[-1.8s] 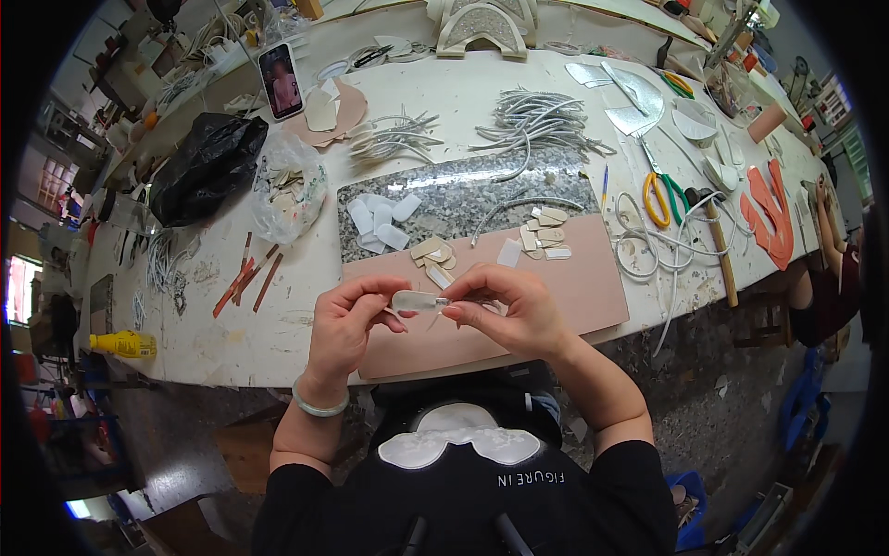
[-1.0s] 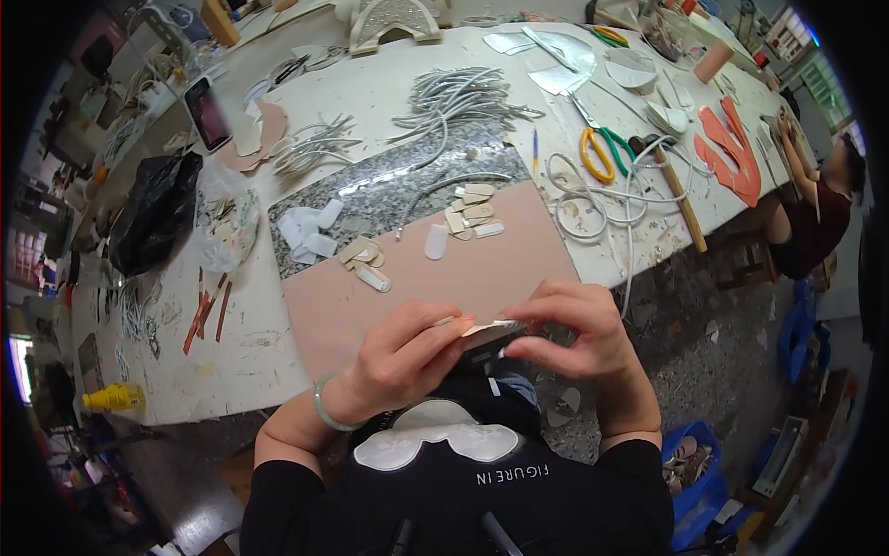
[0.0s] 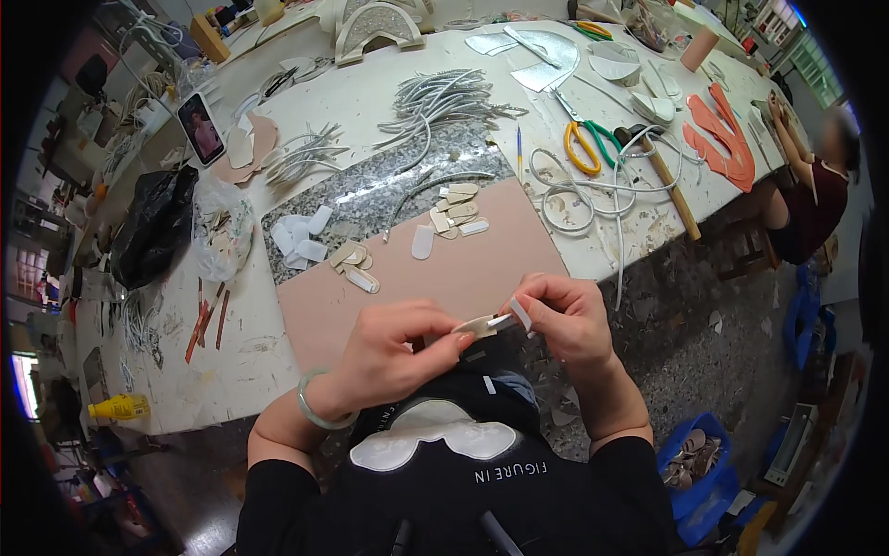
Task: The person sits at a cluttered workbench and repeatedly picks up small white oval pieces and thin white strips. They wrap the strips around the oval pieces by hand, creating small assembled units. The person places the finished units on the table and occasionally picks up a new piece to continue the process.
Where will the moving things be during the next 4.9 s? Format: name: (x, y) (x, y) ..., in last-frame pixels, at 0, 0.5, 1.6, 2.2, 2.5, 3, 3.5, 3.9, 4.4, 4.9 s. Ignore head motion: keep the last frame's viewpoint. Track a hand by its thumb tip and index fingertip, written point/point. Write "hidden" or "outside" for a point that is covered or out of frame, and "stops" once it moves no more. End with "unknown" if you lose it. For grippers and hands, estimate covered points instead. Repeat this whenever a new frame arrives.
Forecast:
beige oval tab: (475, 328) (416, 333) (431, 346) (349, 307) (343, 265) hidden hidden hidden hidden hidden
beige oval tab: hidden hidden hidden hidden hidden (352, 266) (348, 281) (348, 285) (344, 253) (369, 304)
short silver cord: (508, 318) hidden (475, 326) (556, 314) (667, 284) (379, 299) (387, 291) (378, 320) (404, 294) (417, 335)
thin white backing strip: (521, 313) (534, 326) hidden hidden hidden hidden hidden hidden hidden hidden
left hand: (463, 343)/(464, 334) (404, 335)/(409, 340) (426, 344)/(438, 351) (362, 310)/(372, 296) (332, 274)/(340, 263) (348, 283)/(344, 277) (344, 296)/(353, 287) (347, 301)/(354, 292) (323, 276)/(331, 260) (368, 321)/(370, 309)
right hand: (513, 306)/(506, 308) (507, 316)/(505, 335) (454, 352)/(447, 333) (524, 306)/(524, 294) (641, 282)/(657, 252) (386, 290)/(371, 275) (380, 289)/(357, 273) (368, 294)/(350, 283) (390, 288)/(376, 265) (394, 313)/(372, 302)

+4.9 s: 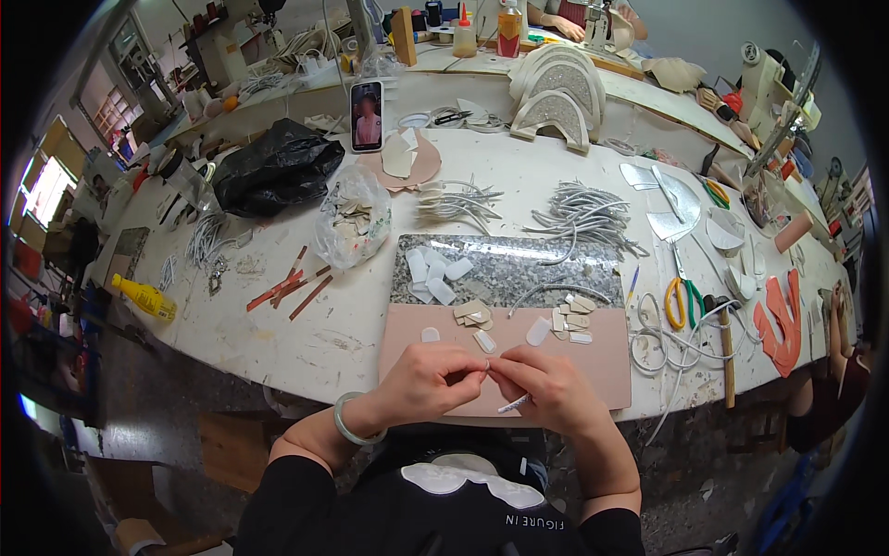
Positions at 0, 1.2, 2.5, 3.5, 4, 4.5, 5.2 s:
beige oval tab: (486, 363) (490, 391) (486, 366) (480, 339) (479, 350) (486, 369) (486, 369)
short silver cord: (514, 404) (536, 395) (521, 375) (500, 391) (531, 352) (517, 374) (517, 374)
left hand: (479, 376)/(485, 367) (480, 389)/(497, 371) (472, 369)/(485, 358) (466, 349)/(477, 334) (465, 362)/(479, 347) (472, 370)/(485, 359) (473, 371)/(485, 359)
right hand: (502, 379)/(493, 363) (525, 380)/(533, 360) (503, 377)/(505, 368) (483, 396)/(492, 348) (509, 368)/(511, 330) (500, 380)/(501, 363) (499, 381)/(501, 364)

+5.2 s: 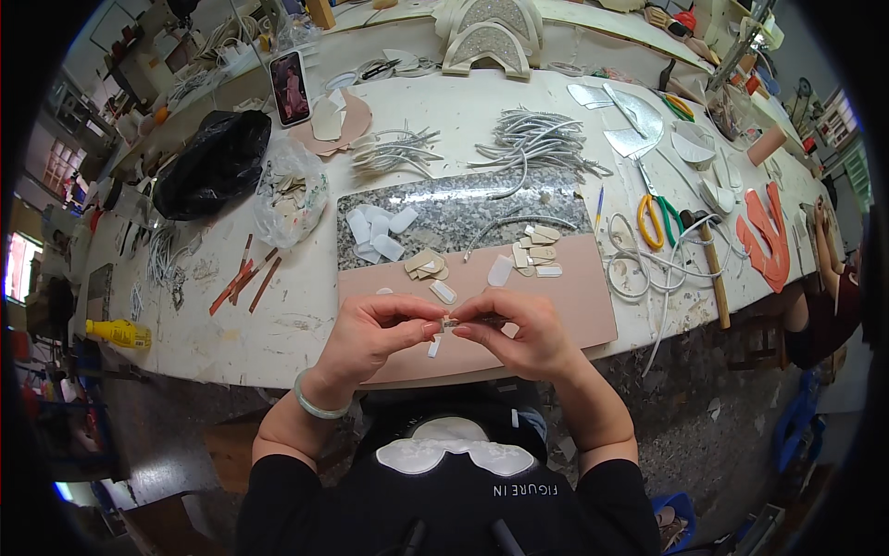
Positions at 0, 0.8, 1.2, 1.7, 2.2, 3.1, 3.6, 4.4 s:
beige oval tab: (444, 324) (437, 338) (431, 326) (435, 338) (419, 321) (418, 324) (417, 320) hidden
short silver cord: (479, 324) (477, 344) (474, 329) (480, 328) (468, 317) (467, 318) (466, 313) hidden
white oval piece: hidden (385, 304) (383, 302) (410, 296) (420, 318) (418, 321) (418, 319) hidden
left hand: (430, 328)/(442, 312) (377, 286)/(391, 271) (390, 299)/(385, 286) (403, 298)/(413, 275) (408, 305)/(433, 296) (418, 327)/(433, 305) (419, 310)/(438, 298) (368, 139)/(368, 129)
right hand: (460, 334)/(459, 315) (457, 347)/(460, 340) (458, 341)/(442, 315) (467, 335)/(459, 319) (462, 324)/(458, 310) (456, 324)/(455, 311) (460, 321)/(459, 310) (511, 242)/(510, 226)

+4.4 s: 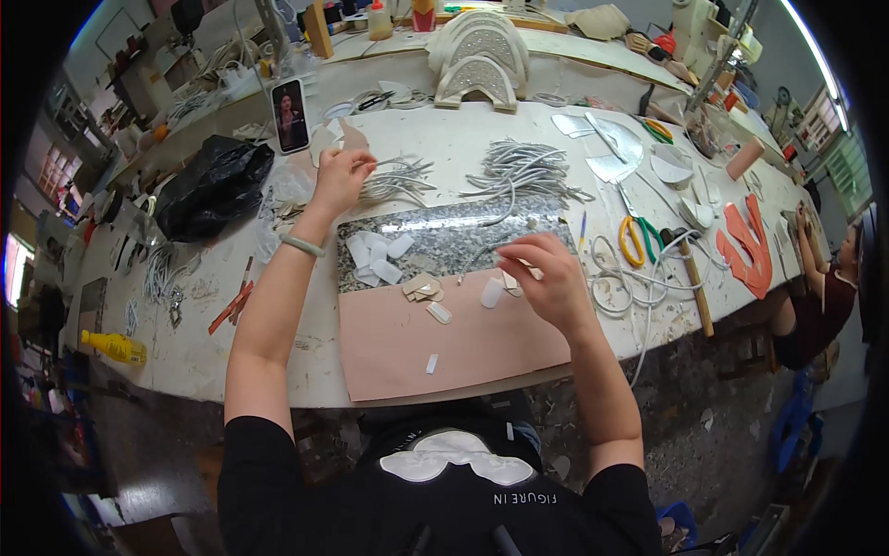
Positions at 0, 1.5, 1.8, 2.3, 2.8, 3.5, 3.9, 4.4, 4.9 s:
beige oval tab: hidden (412, 284) (423, 288) (416, 289) (417, 301) (409, 286) (407, 277) (426, 297) (428, 303)
short silver cord: hidden (454, 299) (443, 301) (447, 293) (428, 328) (436, 332) (508, 298) (475, 304) (457, 302)
thin white backing strip: hidden hidden hidden hidden hidden hidden (480, 319) (495, 364) (495, 364)
left hand: (369, 169)/(370, 160) (407, 286)/(417, 275) (417, 290)/(426, 285) (402, 284)/(409, 283) (411, 301)/(425, 292) (400, 296)/(410, 286) (383, 286)/(397, 280) (407, 297)/(409, 279) (406, 314)/(412, 297)
right hand: (504, 266)/(503, 251) (450, 304)/(441, 279) (430, 303)/(426, 278) (442, 292)/(433, 264) (438, 313)/(428, 300) (430, 308)/(419, 278) (472, 290)/(460, 295) (442, 315)/(444, 298) (454, 314)/(446, 291)

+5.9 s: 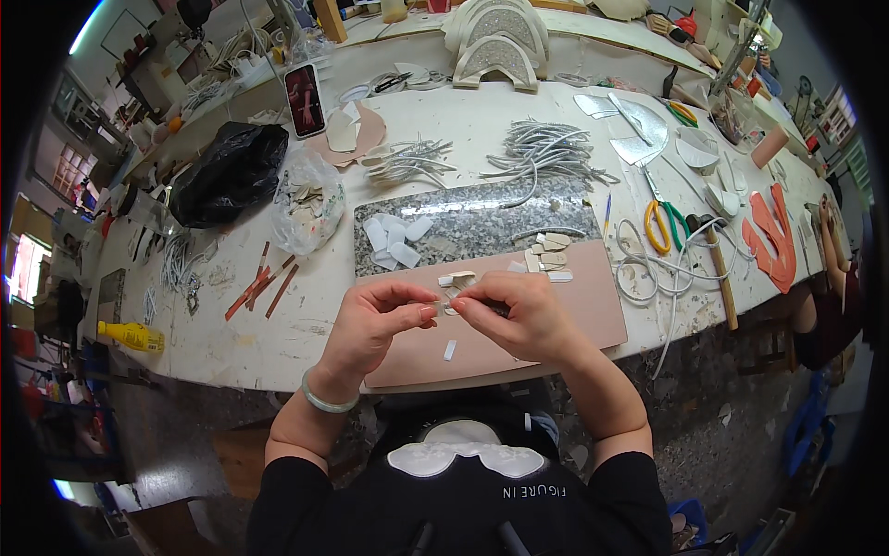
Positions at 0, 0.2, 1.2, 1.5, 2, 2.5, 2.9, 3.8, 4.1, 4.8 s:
beige oval tab: (444, 300) (444, 300) (457, 312) (454, 314) (452, 314) (432, 314) (440, 311) (431, 306) (445, 291) hidden
short silver cord: (486, 302) (486, 301) (496, 309) (496, 310) (489, 309) (469, 308) (469, 309) (462, 306) (462, 289) hidden
white oval piece: hidden hidden (399, 240) (396, 243) (428, 289) (432, 304) (440, 307) (431, 304) (445, 289) hidden
left hand: (425, 311)/(429, 297) (425, 308)/(430, 295) (400, 261)/(413, 246) (398, 253)/(410, 238) (423, 283)/(434, 271) (421, 294)/(444, 287) (432, 311)/(444, 294) (429, 300)/(442, 285) (434, 281)/(443, 273) (388, 147)/(384, 140)
right hand: (464, 306)/(464, 301) (463, 306)/(463, 301) (472, 322)/(468, 308) (472, 317)/(455, 298) (474, 314)/(475, 298) (470, 308)/(465, 307) (465, 307)/(463, 309) (462, 302)/(462, 301) (470, 288)/(470, 281) (521, 211)/(522, 202)

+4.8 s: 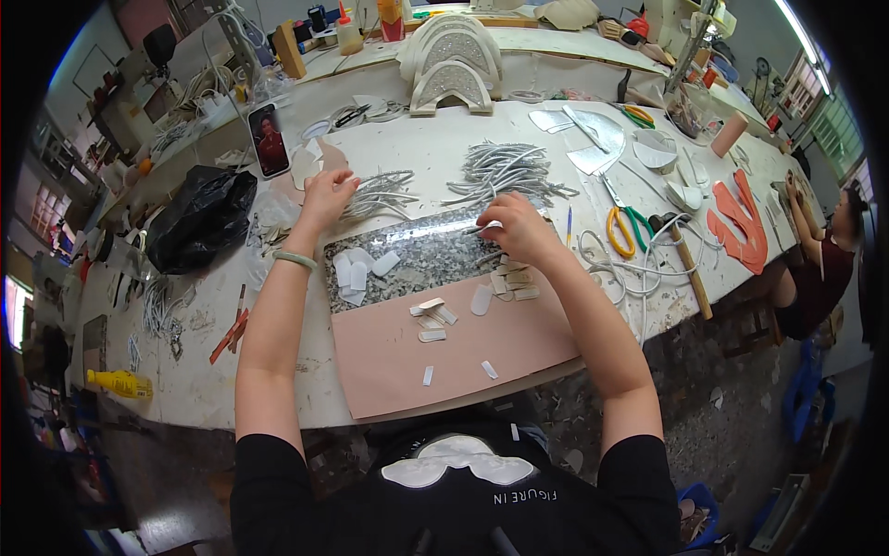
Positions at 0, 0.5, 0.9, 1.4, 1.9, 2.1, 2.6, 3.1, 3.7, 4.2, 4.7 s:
beige oval tab: (431, 303) (431, 303) (427, 284) (408, 278) (412, 302) (406, 300) (406, 303) (420, 320) (418, 325) (417, 326) (419, 337)
short silver cord: (483, 228) (461, 249) (447, 296) (439, 290) (423, 328) (425, 311) (457, 333) (444, 322) (442, 324) (442, 324) (448, 333)
left hand: (353, 183)/(348, 176) (430, 310)/(433, 299) (415, 294)/(422, 286) (394, 289)/(394, 269) (404, 314)/(399, 280) (396, 307)/(394, 279) (379, 310)/(392, 297) (397, 322)/(403, 309) (407, 334)/(406, 318) (406, 331)/(405, 319) (410, 337)/(413, 324)
right hand: (485, 234)/(485, 226) (460, 252)/(467, 244) (439, 300)/(434, 270) (442, 294)/(430, 278) (423, 323)/(417, 311) (425, 315)/(421, 299) (446, 340)/(453, 320) (443, 328)/(434, 320) (434, 328)/(433, 334) (432, 328)/(431, 334) (427, 348)/(432, 343)

